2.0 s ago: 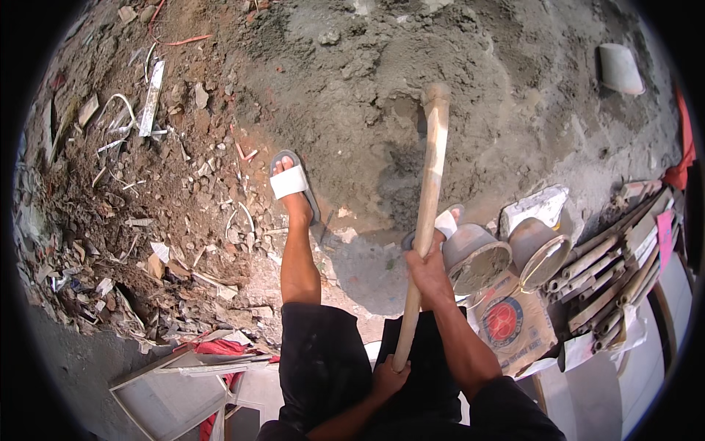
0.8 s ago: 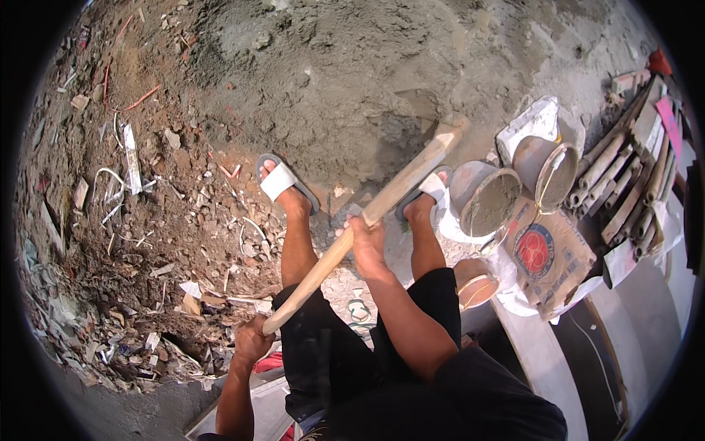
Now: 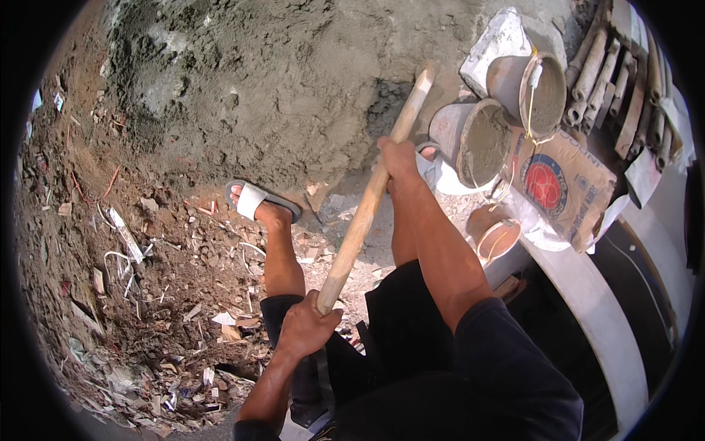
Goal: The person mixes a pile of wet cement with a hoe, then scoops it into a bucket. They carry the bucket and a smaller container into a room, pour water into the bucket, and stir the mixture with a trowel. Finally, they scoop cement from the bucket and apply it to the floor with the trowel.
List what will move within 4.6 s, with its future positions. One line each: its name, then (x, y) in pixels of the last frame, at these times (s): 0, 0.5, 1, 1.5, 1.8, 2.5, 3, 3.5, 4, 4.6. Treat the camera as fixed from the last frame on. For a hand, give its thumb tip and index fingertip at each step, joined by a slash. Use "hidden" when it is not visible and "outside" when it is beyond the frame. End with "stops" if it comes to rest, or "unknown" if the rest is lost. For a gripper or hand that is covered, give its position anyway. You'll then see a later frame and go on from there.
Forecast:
hoe with a wooden handle: (380, 176) (312, 173) (247, 209) (306, 242) (271, 172) (336, 175) (327, 99) (317, 196) (567, 230) (540, 164)
left hand: (342, 310)/(322, 304) (184, 345)/(178, 339) (123, 275)/(119, 272) (222, 392)/(212, 390) (270, 334)/(260, 336) (308, 348)/(296, 344) (329, 313)/(311, 315) (380, 359)/(367, 347) (589, 392)/(577, 359) (445, 266)/(438, 248)
right hand: (385, 142)/(389, 152) (264, 202)/(280, 194) (279, 177)/(273, 183) (269, 272)/(279, 264) (263, 156)/(271, 157) (301, 211)/(311, 200) (310, 100)/(320, 96) (292, 150)/(299, 155) (504, 140)/(488, 143) (537, 141)/(535, 141)

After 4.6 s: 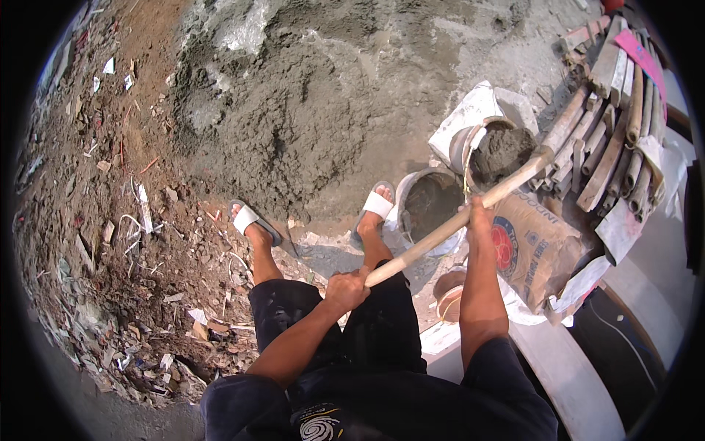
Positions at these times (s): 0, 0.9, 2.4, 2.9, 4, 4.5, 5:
hoe with a wooden handle: (468, 213) (304, 217) (428, 156) (260, 200) (394, 248) (317, 195) (256, 203)
left hand: (368, 291)/(363, 274) (305, 307)/(288, 279) (355, 284)/(343, 267) (264, 287)/(265, 284) (284, 305)/(284, 299) (257, 306)/(252, 295) (275, 282)/(280, 290)
right hand: (472, 194)/(474, 196) (301, 190)/(307, 195) (435, 132)/(439, 134) (259, 176)/(266, 181) (393, 237)/(397, 240) (314, 189)/(324, 187) (255, 188)/(268, 187)

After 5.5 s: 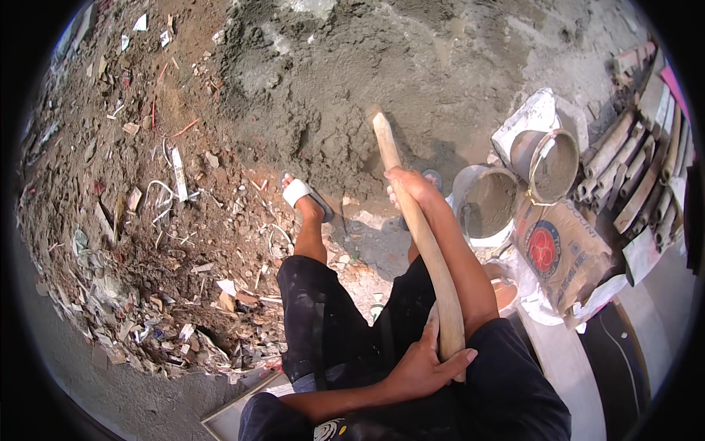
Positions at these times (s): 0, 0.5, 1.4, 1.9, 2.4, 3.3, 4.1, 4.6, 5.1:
hoe with a wooden handle: (408, 207) (479, 275) (453, 30) (409, 64) (414, 142) (364, 139) (390, 207) (509, 293) (484, 256)
left hand: (472, 353)/(436, 302) (373, 373)/(373, 347) (419, 129)/(407, 122) (395, 169)/(389, 165) (360, 262)/(356, 258) (351, 276)/(340, 278) (437, 343)/(418, 321) outside/(458, 412) (344, 295)/(340, 287)
right hand: (385, 171)/(386, 178) (479, 256)/(477, 256) (444, 25)/(453, 26) (399, 86)/(417, 83) (393, 153)/(400, 153) (353, 141)/(361, 141) (370, 171)/(371, 175) (503, 246)/(494, 247) (454, 257)/(461, 254)

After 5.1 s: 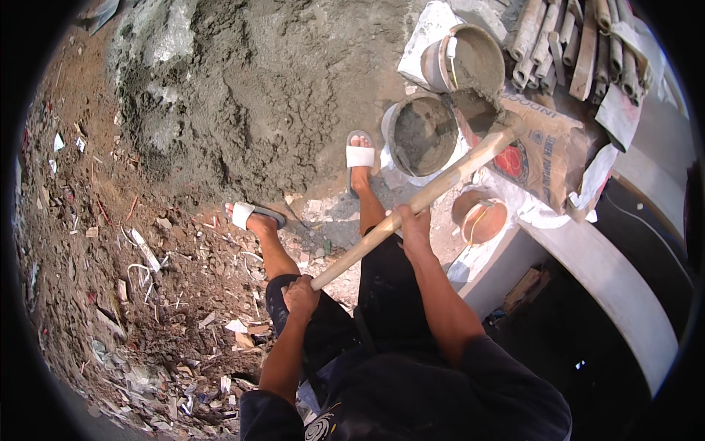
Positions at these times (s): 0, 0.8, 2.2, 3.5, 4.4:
hoe with a wooden handle: (435, 190) (297, 182) (437, 67) (544, 256) (349, 103)
left hand: (317, 289)/(309, 283) (324, 295)/(312, 289) (368, 237)/(355, 229) (445, 430)/(415, 360) (331, 279)/(317, 270)
right hand: (398, 205)/(407, 199) (285, 182)/(297, 186) (413, 105)/(421, 100) (438, 166)/(430, 174) (376, 106)/(381, 105)

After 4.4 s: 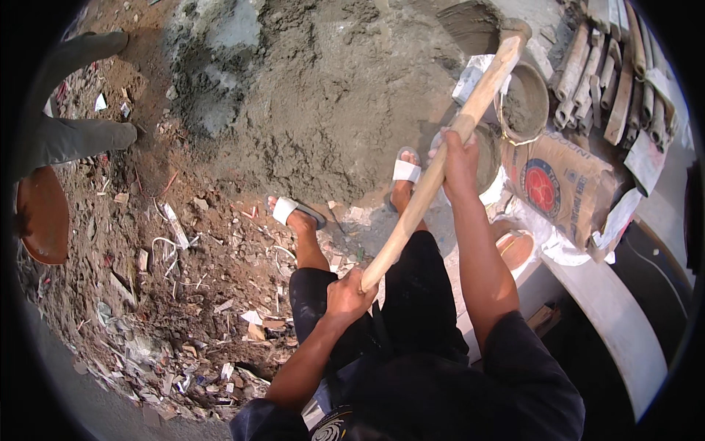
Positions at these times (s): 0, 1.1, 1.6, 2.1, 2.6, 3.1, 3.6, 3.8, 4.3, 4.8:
hoe with a wooden handle: (460, 130) (477, 206) (524, 158) (356, 109) (365, 102) (359, 116) (372, 104) stops
small orange plastic bucket: (512, 246) (512, 246) (512, 246) (512, 246) (512, 246) (527, 279) (333, 34) (128, 57) hidden hidden
left hand: (376, 282)/(364, 271) (368, 390)/(367, 348) (371, 290)/(364, 276) (346, 179)/(337, 178) (343, 165)/(326, 171) (343, 211)/(314, 196) (221, 364)/(228, 362) (210, 349)/(220, 347) (49, 131)/(68, 127) unknown
right hand: (445, 130)/(448, 129) (471, 206)/(472, 202) (511, 171)/(514, 166) (447, 305)/(438, 304) (477, 265)/(494, 261) (562, 277)/(558, 289) unknown

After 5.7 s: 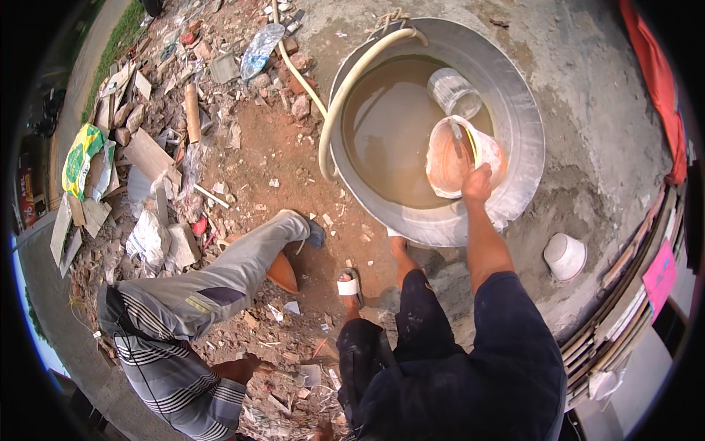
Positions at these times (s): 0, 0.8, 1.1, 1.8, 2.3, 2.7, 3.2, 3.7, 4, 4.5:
small orange plastic bucket: (465, 158) (448, 151) (432, 161) (512, 274) (448, 414) outside (322, 433) (315, 424) (328, 427) (370, 438)
left hand: (325, 413)/(327, 416) (333, 403)/(334, 402) (326, 405)/(327, 405) (262, 323)/(260, 319) (281, 266)/(274, 256) (369, 274)/(357, 262) (475, 403)/(480, 393) (410, 416)/(416, 406) (422, 415)/(428, 407) (462, 431)/(466, 425)
right hand: (471, 167)/(479, 168) (414, 168)/(421, 166) (393, 171)/(403, 175) (552, 311)/(508, 303) outside/(449, 423) outside outside/(310, 437) (299, 437)/(298, 429) outside/(310, 434) outside

